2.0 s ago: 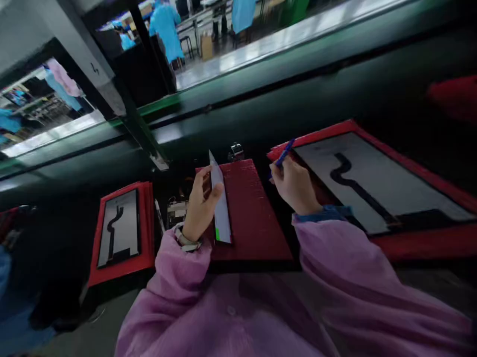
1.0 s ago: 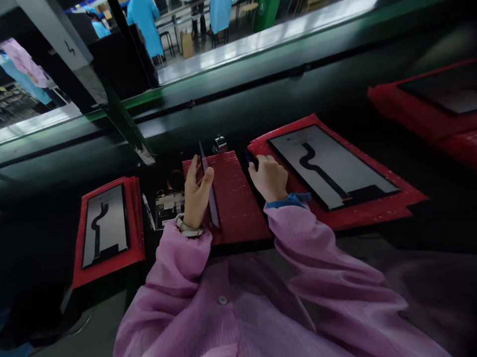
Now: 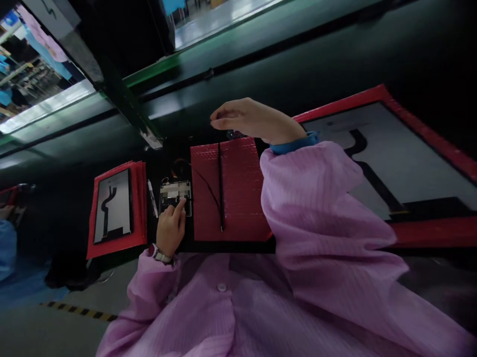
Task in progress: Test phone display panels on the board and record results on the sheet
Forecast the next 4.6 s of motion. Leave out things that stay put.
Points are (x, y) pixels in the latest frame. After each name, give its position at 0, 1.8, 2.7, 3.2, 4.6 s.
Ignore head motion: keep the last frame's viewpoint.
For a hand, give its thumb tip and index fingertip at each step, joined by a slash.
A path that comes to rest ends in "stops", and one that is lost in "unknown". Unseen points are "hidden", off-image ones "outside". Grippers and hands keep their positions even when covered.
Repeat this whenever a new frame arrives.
left hand: (183, 212)/(185, 199) (197, 222)/(199, 203) (191, 188)/(192, 193) (190, 189)/(192, 194) (219, 223)/(195, 195)

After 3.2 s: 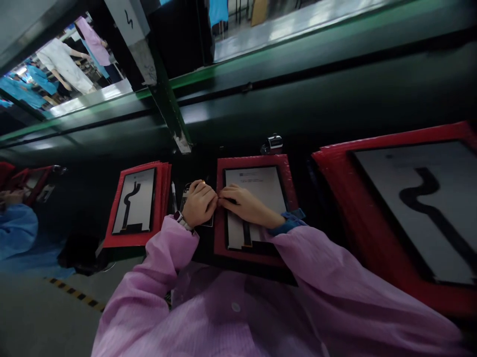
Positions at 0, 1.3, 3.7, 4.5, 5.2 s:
red bubble-wrap sleeve: (256, 209) (255, 200) hidden hidden hidden
white paper record sheet: hidden hidden hidden (243, 200) (215, 189)
left hand: (216, 196)/(217, 202) (242, 238)/(223, 203) unknown
right hand: (217, 200)/(222, 208) (276, 140)/(265, 145) unknown

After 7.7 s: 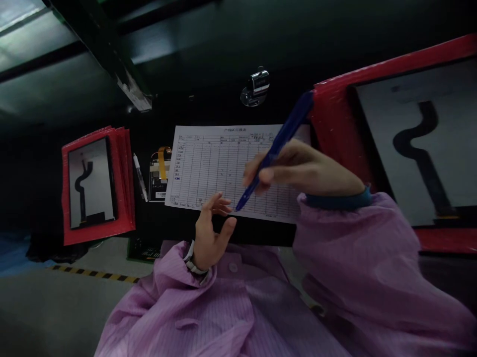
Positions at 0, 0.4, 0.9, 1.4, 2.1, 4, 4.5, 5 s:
blue pen: (274, 151) (276, 197) (300, 222) (299, 229) (265, 188) (379, 241) (344, 215) (359, 189)
left hand: (235, 222)/(226, 197) (238, 229)/(240, 228) (241, 241)/(244, 243) unknown
right hand: (255, 179)/(246, 187) (236, 231)/(240, 231) (256, 238)/(234, 250) (263, 252)/(235, 249) (267, 201)/(247, 213) (309, 259)/(283, 252) (282, 218)/(277, 229) (278, 169)/(291, 166)

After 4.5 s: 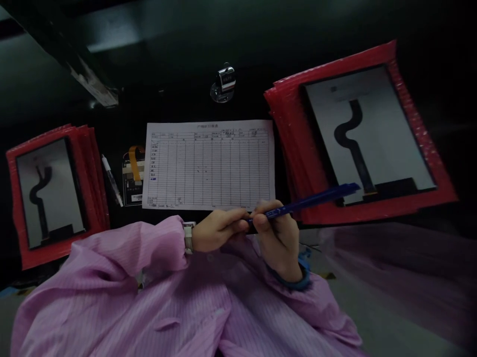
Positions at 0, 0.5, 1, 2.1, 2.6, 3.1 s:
blue pen: (302, 203) (308, 180) (246, 165) (277, 193) (264, 194) (258, 184)
left hand: (256, 223)/(245, 233) (257, 252)/(242, 261) (251, 242)/(242, 244) (240, 215)/(238, 227) (234, 211)/(228, 229) (233, 207)/(229, 226)
right hand: (254, 212)/(251, 222) (247, 165)/(257, 163) (218, 158)/(230, 170) (250, 186)/(260, 205) (235, 194)/(240, 214) (227, 194)/(235, 213)

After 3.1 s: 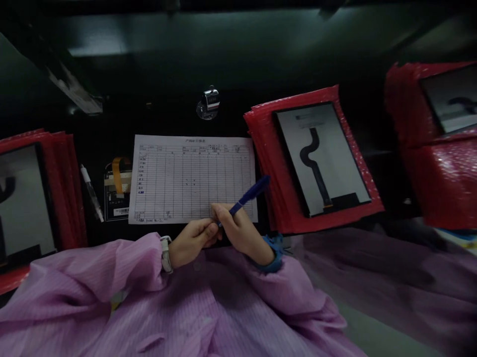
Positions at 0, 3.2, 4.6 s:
blue pen: (243, 200) (229, 116) hidden
display panel with black flex cable: (320, 159) (320, 159) (202, 223)
red bubble-wrap sleeve: (320, 162) (314, 155) (198, 227)
chrome tally counter: (209, 103) (209, 103) (193, 107)
left hand: (221, 223)/(216, 240) (219, 276)/(215, 271) (181, 247)/(187, 217)
right hand: (214, 208)/(221, 227) (294, 208)/(302, 202) (186, 114)/(192, 93)

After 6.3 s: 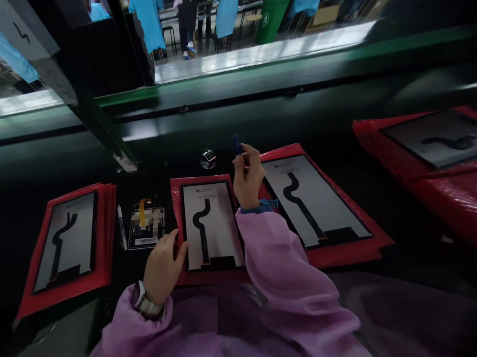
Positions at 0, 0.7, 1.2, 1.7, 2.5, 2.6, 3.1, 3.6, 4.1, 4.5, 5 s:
blue pen: (238, 151) (196, 250) (231, 264) (341, 260) (247, 256) (246, 256) (272, 251) (443, 232) (401, 217) (447, 228) (265, 276)
red bubble-wrap sleeve: (210, 228) (211, 213) stops
left hand: (185, 239)/(180, 229) (191, 248)/(195, 250) (207, 273)/(219, 268) (191, 270)/(201, 267) (210, 263)/(198, 243) (210, 263)/(198, 243) (209, 262)/(198, 244) (205, 256)/(197, 238) (203, 254)/(198, 236) (201, 254)/(196, 237) (219, 298)/(229, 293)
right hand: (239, 157)/(236, 147) (200, 246)/(196, 244) (217, 255)/(226, 280) (348, 238)/(313, 229) (224, 242)/(233, 258) (223, 241)/(232, 257) (248, 237)/(247, 246) (371, 204)/(383, 220) (346, 208)/(361, 223) (388, 206)/(394, 228) (255, 264)/(246, 287)

